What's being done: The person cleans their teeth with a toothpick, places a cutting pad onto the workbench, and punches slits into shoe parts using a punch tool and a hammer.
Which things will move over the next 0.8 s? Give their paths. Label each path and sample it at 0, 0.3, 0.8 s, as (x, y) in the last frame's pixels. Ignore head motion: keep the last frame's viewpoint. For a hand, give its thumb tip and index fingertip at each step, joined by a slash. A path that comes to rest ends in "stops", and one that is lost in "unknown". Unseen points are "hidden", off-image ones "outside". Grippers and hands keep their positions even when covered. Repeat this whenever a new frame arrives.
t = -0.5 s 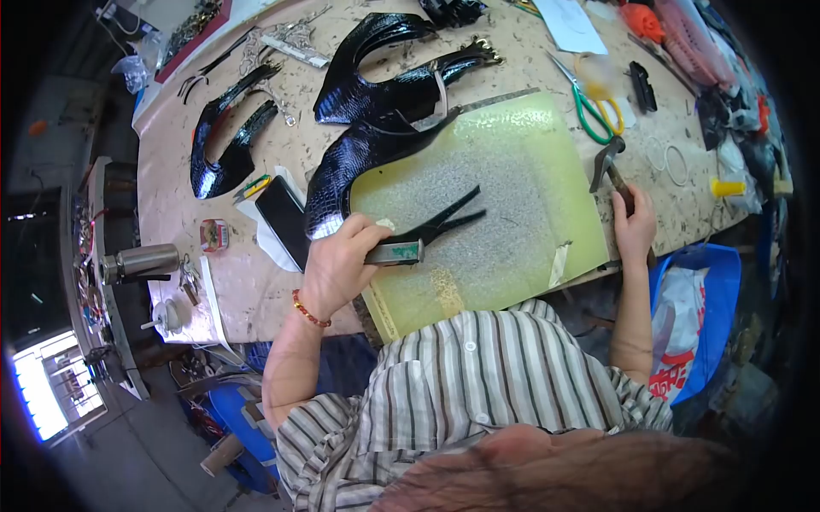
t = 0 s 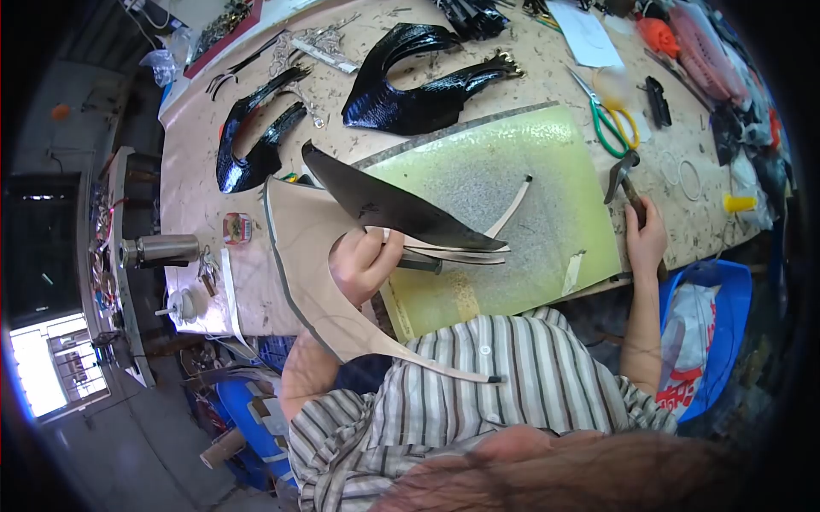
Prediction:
bunch of glossy black shoe uppers with beige lining: (359, 215) (350, 220) (242, 84)
metal punch tool with green patch: (416, 262) (413, 269) (246, 142)
left hand: (384, 258)/(398, 231) (378, 254)/(391, 241) (250, 150)/(246, 130)
right hand: (633, 206)/(642, 199) (632, 206)/(641, 199) (617, 164)/(629, 138)

